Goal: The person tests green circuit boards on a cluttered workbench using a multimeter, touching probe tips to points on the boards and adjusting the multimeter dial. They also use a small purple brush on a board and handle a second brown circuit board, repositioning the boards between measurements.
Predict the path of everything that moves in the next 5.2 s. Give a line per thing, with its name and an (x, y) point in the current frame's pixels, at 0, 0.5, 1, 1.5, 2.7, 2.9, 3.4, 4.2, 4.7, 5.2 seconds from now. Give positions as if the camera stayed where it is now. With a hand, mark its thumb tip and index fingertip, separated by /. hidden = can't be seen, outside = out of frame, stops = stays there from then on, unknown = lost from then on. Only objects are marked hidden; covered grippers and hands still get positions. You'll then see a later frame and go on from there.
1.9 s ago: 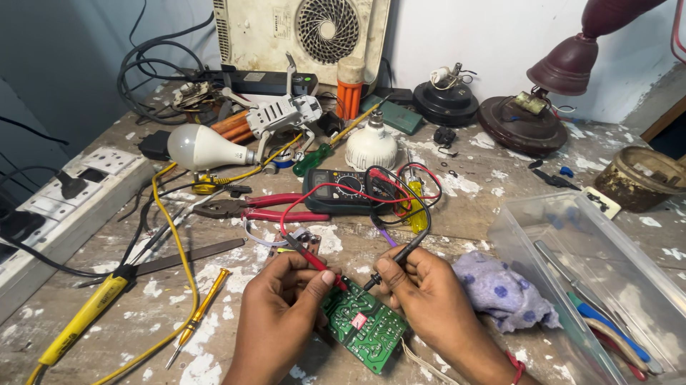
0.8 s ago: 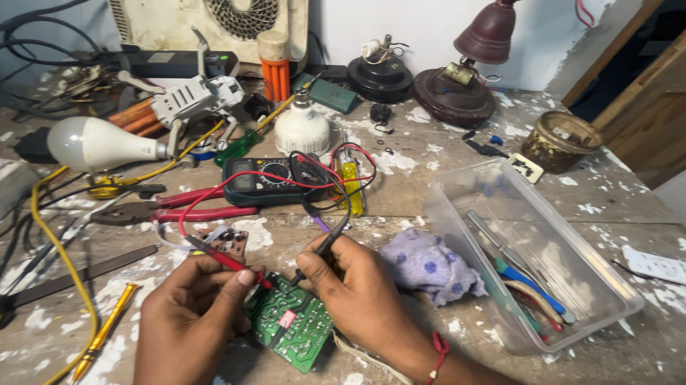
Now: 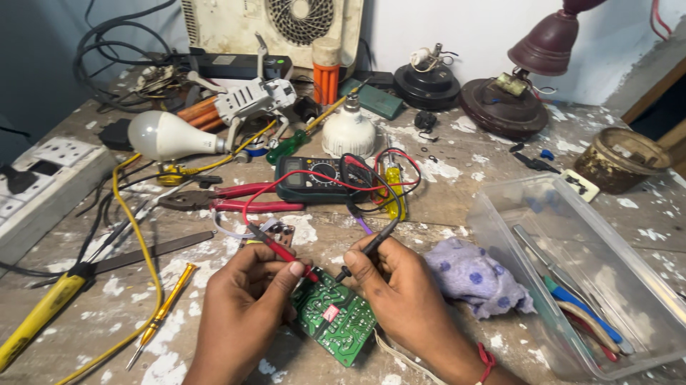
dark green digital multimeter: (324, 180) (324, 180) (324, 180) (324, 180) (324, 180) (324, 180) (314, 179) (336, 147) outside (376, 180)
red multimeter probe: (283, 253) (284, 253) (284, 253) (285, 253) (259, 235) (258, 227) (251, 252) (215, 188) outside outside
black multimeter probe: (368, 249) (370, 249) (366, 250) (367, 253) (373, 224) (318, 222) (244, 252) (208, 185) outside hidden
left hand: (298, 268)/(292, 269) (298, 267)/(294, 267) (298, 267)/(293, 269) (300, 268)/(293, 272) (271, 245)/(253, 224) (256, 232)/(245, 203) (230, 205)/(259, 227) (228, 180)/(239, 205) outside outside/(10, 167)
right hand: (349, 258)/(349, 261) (351, 258)/(351, 258) (351, 259)/(348, 260) (348, 262)/(348, 263) (368, 200)/(357, 227) (306, 210)/(313, 250) (314, 191)/(307, 193) (349, 174)/(338, 124) outside (354, 186)/(365, 199)

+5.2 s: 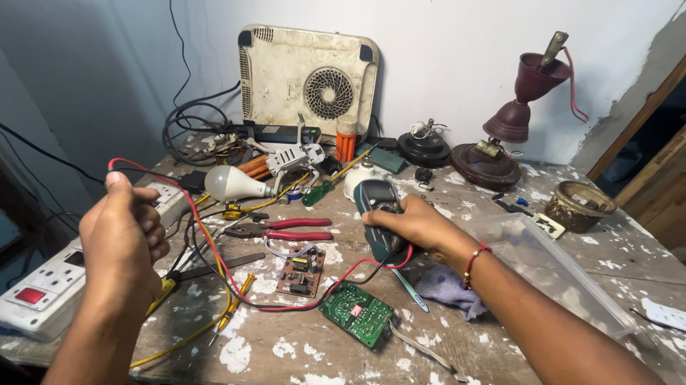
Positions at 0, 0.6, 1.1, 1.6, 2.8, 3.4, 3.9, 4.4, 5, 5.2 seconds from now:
dark green digital multimeter: (382, 217) (355, 246) (357, 241) (344, 245) stops
red multimeter probe: (137, 204) (184, 239) (229, 220) (238, 242) (279, 302) (305, 295) (316, 300) (321, 332) (335, 313) (339, 312)
black multimeter probe: hidden hidden (233, 224) (233, 250) (342, 315) (400, 315) (404, 313) (403, 319) (408, 315) (411, 314)
left hand: (113, 171)/(153, 198) (178, 205)/(205, 230) (226, 219)/(244, 242) (224, 225)/(251, 239) (289, 310)/(281, 298) (309, 311)/(312, 285) (318, 330)/(320, 303) (309, 351)/(311, 334) (324, 342)/(328, 315) (328, 343)/(330, 317)
right hand: (367, 218)/(374, 230) (340, 254)/(375, 249) (339, 247)/(377, 231) (329, 247)/(361, 232) (351, 332)/(353, 313) (385, 314)/(384, 300) (392, 314)/(387, 301) (390, 319)/(395, 303) (390, 320)/(393, 310) (397, 317)/(401, 307)

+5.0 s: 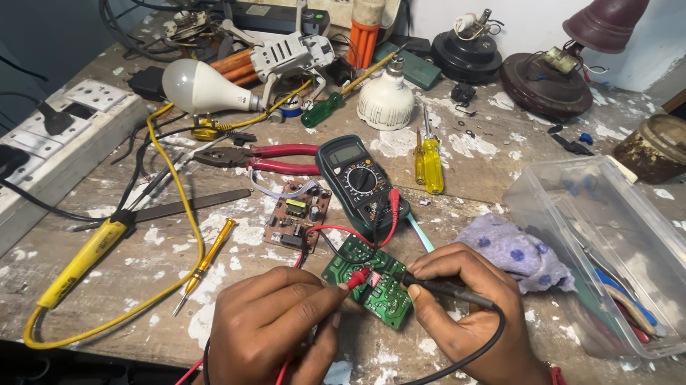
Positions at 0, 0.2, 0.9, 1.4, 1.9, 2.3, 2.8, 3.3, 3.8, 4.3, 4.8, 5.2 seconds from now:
red multimeter probe: (347, 288) (352, 286) (359, 298) (360, 300) (360, 301) (361, 301) (360, 302) (359, 302) (360, 300) (342, 302) (334, 305) (352, 318)
black multimeter probe: (442, 288) (447, 286) (446, 285) (443, 288) (443, 290) (444, 290) (447, 289) (443, 287) (444, 283) (451, 280) (445, 291) (455, 303)
left hand: (331, 325)/(338, 293) (336, 325)/(340, 294) (339, 327)/(345, 305) (339, 327)/(345, 304) (339, 323)/(346, 305) (339, 324)/(346, 306) (338, 326)/(346, 305) (333, 323)/(345, 303) (335, 314)/(349, 302) (327, 316)/(337, 302) (336, 322)/(333, 305) (345, 335)/(347, 322)
right hand: (416, 290)/(423, 280) (426, 288)/(434, 277) (421, 290)/(430, 278) (421, 292)/(428, 283) (420, 294)/(428, 286) (421, 296)/(429, 284) (420, 298)/(427, 283) (419, 296)/(428, 283) (418, 293)/(426, 280) (423, 278)/(436, 267) (429, 290)/(426, 268) (428, 291)/(417, 288)

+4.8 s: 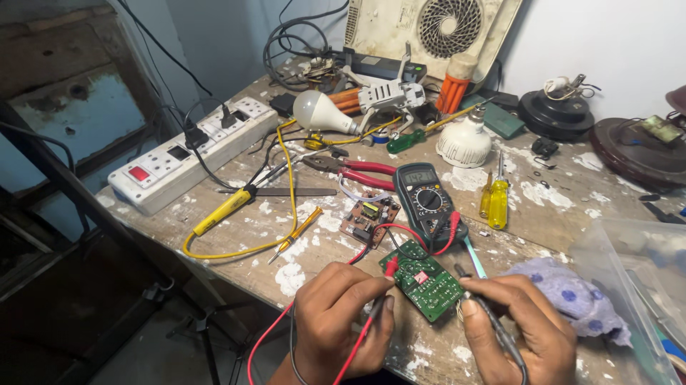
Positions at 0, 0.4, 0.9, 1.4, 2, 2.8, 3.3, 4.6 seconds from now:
red multimeter probe: (385, 283) (397, 299) (399, 300) (399, 302) (398, 302) (398, 306) (400, 306) (371, 269)
black multimeter probe: (485, 307) (497, 335) (489, 329) (488, 331) (489, 333) (483, 336) (483, 334) (478, 318)
left hand: (383, 299)/(384, 280) (389, 312)/(393, 298) (389, 314)/(392, 300) (389, 316)/(394, 300) (388, 316)/(392, 304) (389, 316)/(391, 304) (389, 317)/(392, 306) (368, 296)/(377, 277)
right hand: (469, 302)/(471, 282) (471, 317)/(461, 311) (463, 317)/(455, 308) (462, 317)/(454, 308) (462, 319)/(452, 308) (458, 318)/(450, 311) (457, 320)/(450, 311) (460, 295)/(475, 288)

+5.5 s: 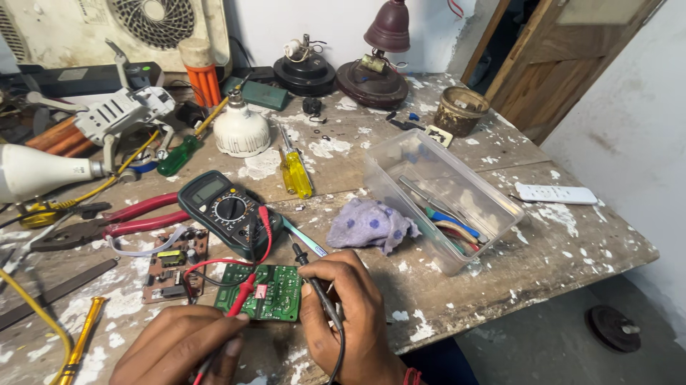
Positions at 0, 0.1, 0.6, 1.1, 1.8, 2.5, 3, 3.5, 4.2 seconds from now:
red multimeter probe: (237, 305) (240, 300) (253, 296) (254, 299) (257, 295) (260, 293) stops
black multimeter probe: (318, 287) (321, 286) (347, 257) (340, 276) stops
left hand: (237, 330)/(237, 313) (244, 326)/(243, 303) (260, 310)/(256, 290) (259, 321)/(256, 304) (264, 312)/(258, 295) (265, 312)/(262, 294) stops
right hand: (309, 287)/(307, 269) (310, 286)/(308, 267) (336, 261)/(330, 245) (332, 281)/(329, 267) (325, 281)/(323, 266) stops

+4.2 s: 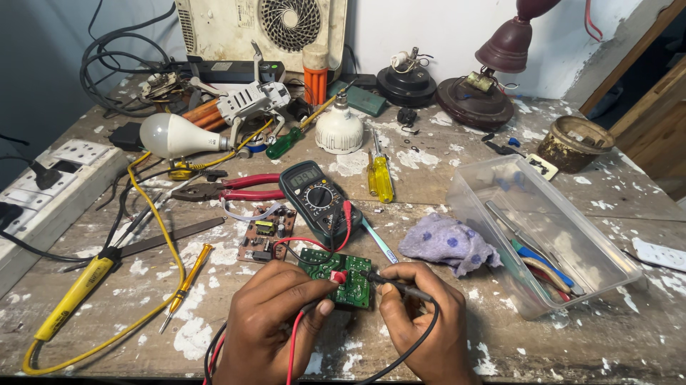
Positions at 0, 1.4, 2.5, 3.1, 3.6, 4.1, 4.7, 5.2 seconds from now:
red multimeter probe: (331, 282) (326, 286) (279, 257) (224, 235) (279, 226) (327, 206) (379, 250) (377, 252)
black multimeter probe: (400, 287) (406, 281) (375, 231) (430, 236) (441, 230) (444, 251) (443, 249) (446, 241)
green circuit board: (337, 277) (337, 277) (338, 264) (388, 264) (402, 256) (405, 262) stops
left hand: (332, 302)/(332, 286) (319, 308)/(324, 288) (292, 276)/(283, 254) (249, 246)/(223, 222) (303, 231)/(280, 207) (333, 260)/(337, 209) (366, 303)/(384, 261) (365, 304)/(381, 264)
right hand: (386, 291)/(387, 278) (396, 281)/(398, 266) (354, 288)/(356, 223) (399, 298)/(407, 233) (406, 291)/(426, 227) (409, 303)/(424, 245) (415, 294)/(426, 249) (434, 270)/(436, 231)

